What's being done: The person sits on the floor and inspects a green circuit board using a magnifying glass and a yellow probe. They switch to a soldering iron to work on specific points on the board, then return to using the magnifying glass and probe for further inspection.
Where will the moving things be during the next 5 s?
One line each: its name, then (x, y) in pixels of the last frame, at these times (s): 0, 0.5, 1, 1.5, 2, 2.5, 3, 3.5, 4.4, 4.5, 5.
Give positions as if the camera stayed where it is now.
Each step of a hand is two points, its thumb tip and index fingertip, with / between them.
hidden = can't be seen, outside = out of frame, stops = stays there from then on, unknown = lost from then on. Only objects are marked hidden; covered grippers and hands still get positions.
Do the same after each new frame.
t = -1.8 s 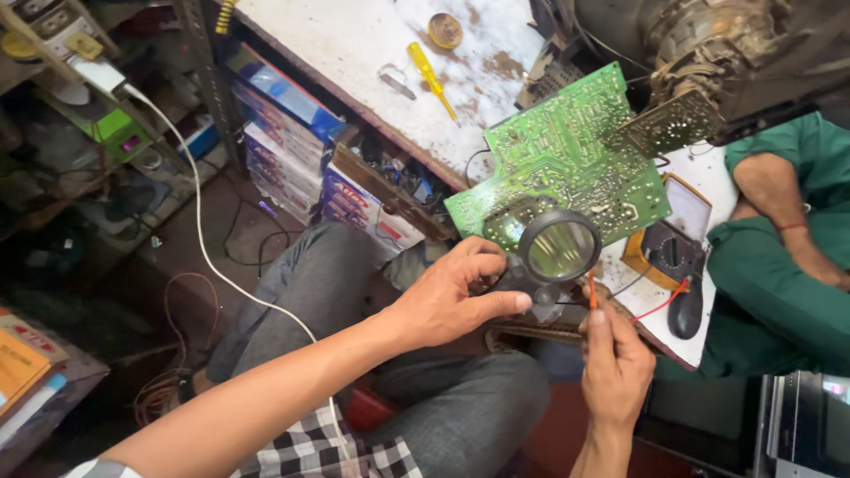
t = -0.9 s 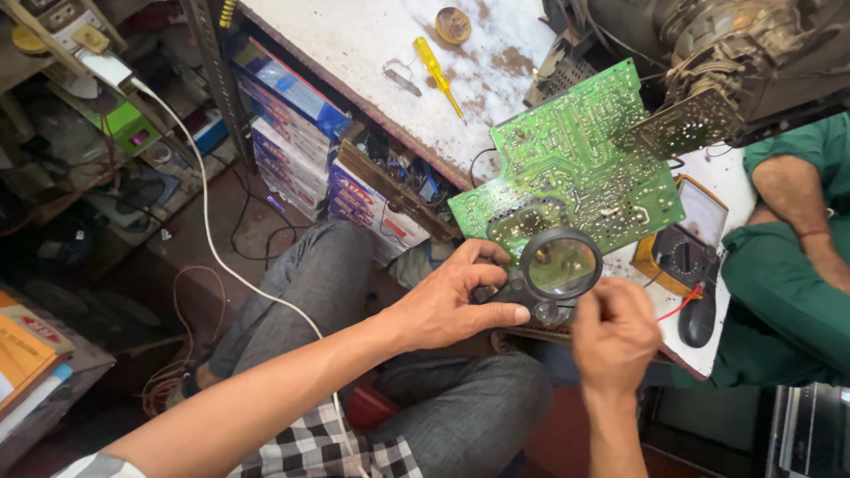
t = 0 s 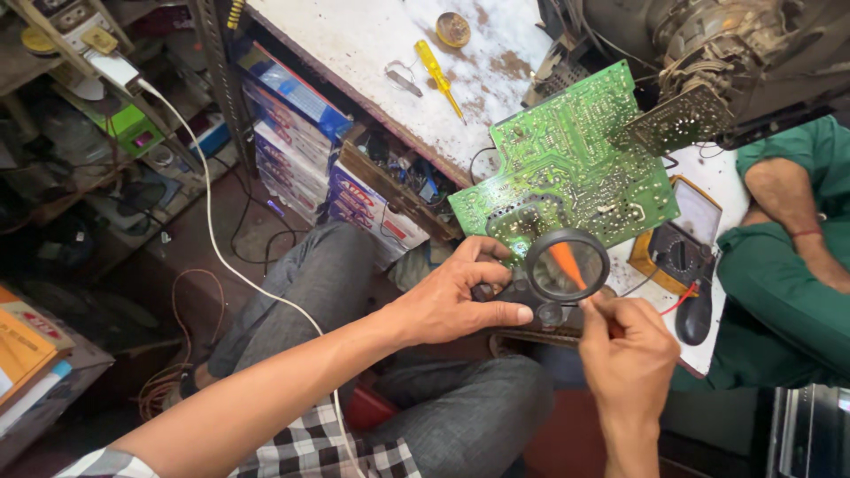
black magnifying glass: (547, 278) (549, 278) (551, 278) (551, 282) (327, 211) (275, 201) (305, 275) (292, 299) (290, 304) (290, 305) (281, 303)
orange toothbrush: (579, 283) (596, 264) (575, 273) (506, 256) (434, 238) (332, 20) stops
wooden tool drawer: (401, 179) (401, 179) (401, 179) (401, 179) (401, 179) (401, 179) (388, 183) (377, 212) (377, 229) stops
left hand: (524, 322)/(508, 295) (523, 322)/(510, 296) (525, 325)/(507, 301) (521, 328)/(514, 295) (329, 246)/(346, 235) (290, 225)/(283, 251) (317, 291)/(310, 315) (307, 308)/(307, 328) (306, 315)/(308, 334) (306, 316)/(306, 336) (295, 319)/(298, 333)
right hand: (593, 301)/(600, 299) (592, 280)/(600, 279) (583, 277)/(592, 270) (591, 291)/(595, 294) (431, 266)/(432, 247) (389, 171)/(379, 169) (406, 225)/(422, 197) (370, 278)/(381, 267) (438, 262)/(444, 255) (438, 251)/(443, 245) (436, 213)/(438, 204)

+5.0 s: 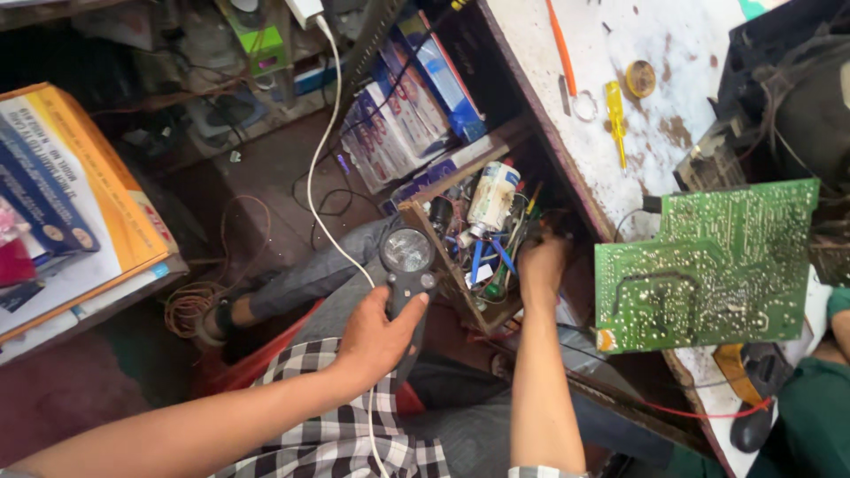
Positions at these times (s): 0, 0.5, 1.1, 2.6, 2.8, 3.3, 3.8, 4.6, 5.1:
black magnifying glass: (409, 276) (409, 270) (434, 260) (512, 193) (505, 194) (491, 197) (501, 281) (570, 250) (573, 244)
wooden tool drawer: (483, 235) (483, 235) (483, 235) (525, 206) (526, 202) (554, 197) stops
orange-handled paintbrush: hidden hidden (533, 261) (557, 281) (556, 270) (547, 266) (714, 451) (642, 381) (643, 392)
left hand: (423, 297)/(410, 308) (422, 290)/(405, 303) (449, 270)/(443, 286) (494, 221)/(495, 186) (486, 223)/(488, 187) (471, 229)/(471, 198) (495, 319)/(488, 281) (605, 290)/(588, 295) (608, 285)/(589, 291)
right hand: (530, 237)/(534, 229) (508, 233)/(514, 226) (537, 284)/(548, 280) (535, 271)/(542, 275) (536, 258)/(549, 262) (526, 263)/(547, 259) (636, 397)/(656, 402) (648, 334)/(660, 328) (633, 354)/(643, 342)

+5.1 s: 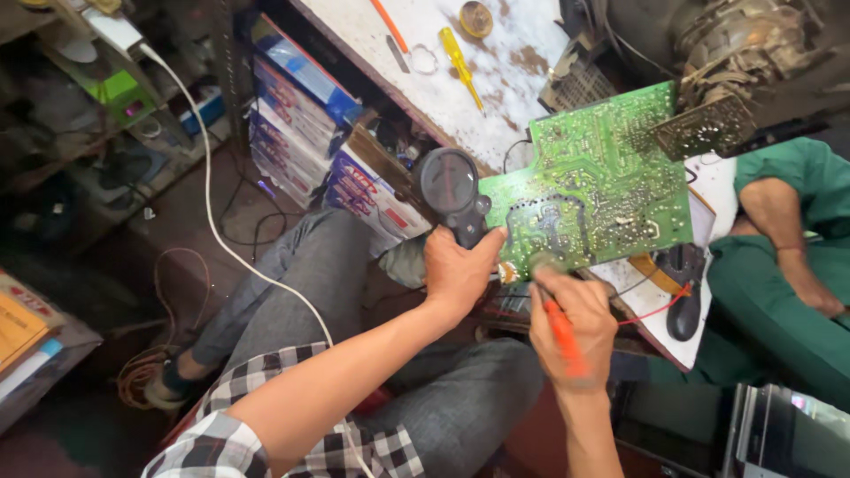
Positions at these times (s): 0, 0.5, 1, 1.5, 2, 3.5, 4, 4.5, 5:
black magnifying glass: (458, 203) (459, 207) (453, 211) (471, 223) (459, 227) (466, 232) (466, 231) (241, 198) (235, 229)
orange-handled paintbrush: (559, 325) (594, 343) (630, 350) (657, 274) (648, 317) (614, 335) (536, 376) (410, 229) hidden
green circuit board: (592, 183) (588, 182) (584, 183) (597, 184) (589, 193) (591, 183) (589, 180) (567, 194) (567, 194)
left hand: (502, 232)/(490, 244) (500, 239)/(487, 242) (497, 240)/(485, 245) (512, 254)/(501, 257) (503, 254)/(495, 264) (509, 256)/(502, 269) (510, 255)/(502, 271) (288, 223)/(256, 218) (265, 255)/(251, 255)
right hand: (541, 291)/(546, 277) (546, 282)/(555, 275) (583, 305)/(588, 297) (610, 250)/(619, 256) (615, 281)/(610, 284) (569, 287)/(582, 271) (502, 356)/(506, 342) (398, 236)/(407, 229) (349, 168)/(355, 156)

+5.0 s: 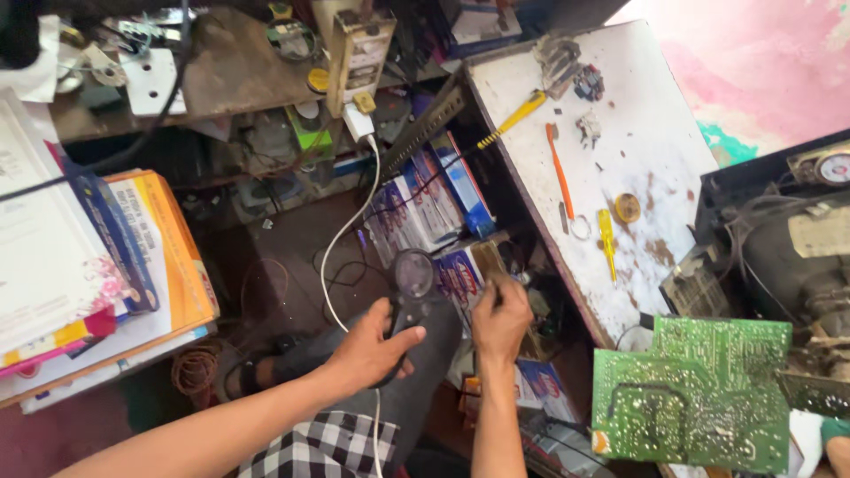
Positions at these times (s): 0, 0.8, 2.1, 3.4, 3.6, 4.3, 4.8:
black magnifying glass: (406, 299) (396, 262) outside outside outside (493, 307) (524, 316)
yellow soldering iron: (529, 108) (562, 296) outside outside outside (676, 269) (723, 332)
left hand: (422, 331)/(406, 323) (412, 304)/(390, 295) outside outside outside (499, 345)/(485, 324) (521, 348)/(490, 352)
right hand: (501, 282)/(509, 275) (579, 318)/(570, 301) outside outside outside (710, 264)/(699, 268) (773, 334)/(754, 334)

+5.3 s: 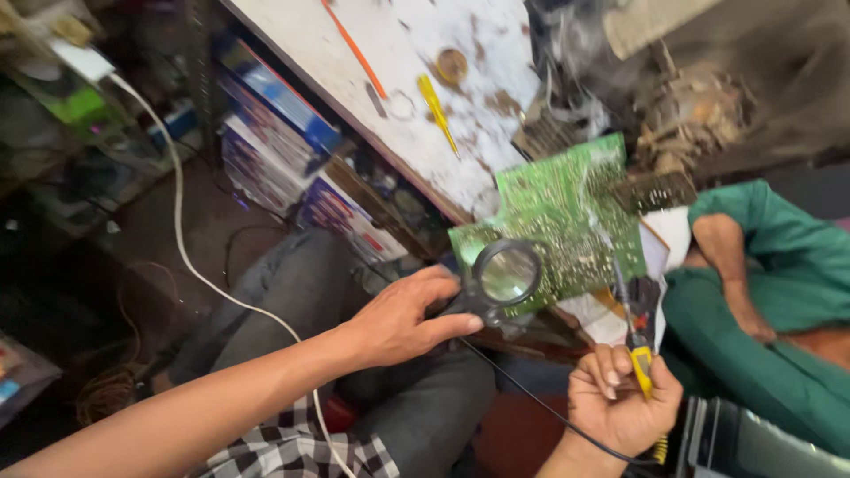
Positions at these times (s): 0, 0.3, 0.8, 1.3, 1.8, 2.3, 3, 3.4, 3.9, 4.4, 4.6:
black magnifying glass: (491, 285) (536, 323) (530, 324) (473, 284) (456, 227) (452, 219) stops
yellow soldering iron: (641, 361) (651, 410) (617, 369) (586, 167) (536, 95) (529, 89) stops
left hand: (471, 325)/(450, 306) (513, 365)/(493, 335) (508, 369)/(487, 339) (466, 320)/(473, 323) (457, 251)/(464, 261) (456, 242)/(465, 250) stops
right hand: (667, 364)/(645, 364) (677, 413)/(654, 410) (640, 368)/(630, 358) (605, 169)/(595, 164) (540, 81)/(531, 90) stops

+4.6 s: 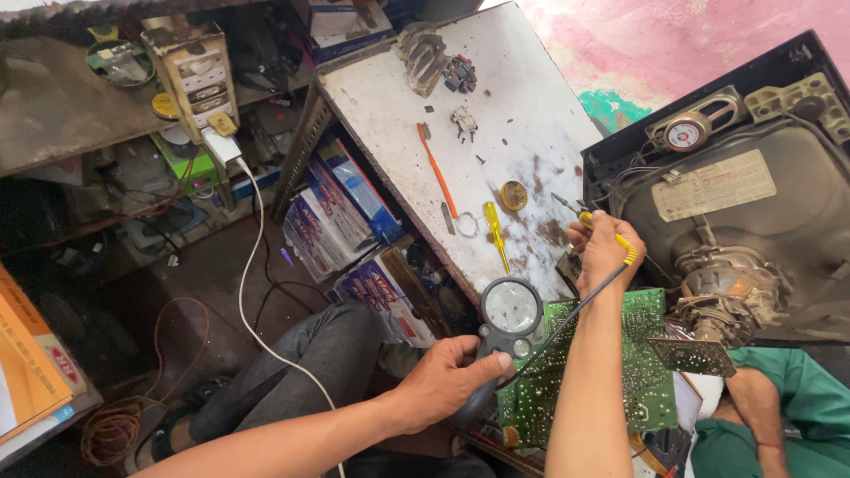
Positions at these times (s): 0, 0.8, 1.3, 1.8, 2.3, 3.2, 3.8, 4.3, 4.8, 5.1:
black magnifying glass: (502, 335) (500, 338) (488, 337) (472, 363) (470, 367) (458, 339) (457, 341) stops
yellow soldering iron: (591, 222) (580, 230) (594, 264) (589, 372) (624, 324) (593, 223) (589, 220) (588, 222) (576, 237) (572, 234)
left hand: (504, 359)/(508, 368) (500, 362)/(503, 375) (488, 364)/(492, 372) (472, 391)/(472, 401) (474, 394)/(472, 410) (460, 362)/(460, 376) (460, 366)/(461, 375) stops
right hand: (601, 211)/(591, 217) (596, 219)/(582, 224) (615, 263)/(598, 261) (605, 374)/(593, 385) (647, 329)/(631, 326) (601, 211)/(591, 220) (597, 210)/(587, 218) (600, 213)/(591, 220) (587, 226)/(576, 236) (583, 224)/(573, 235)

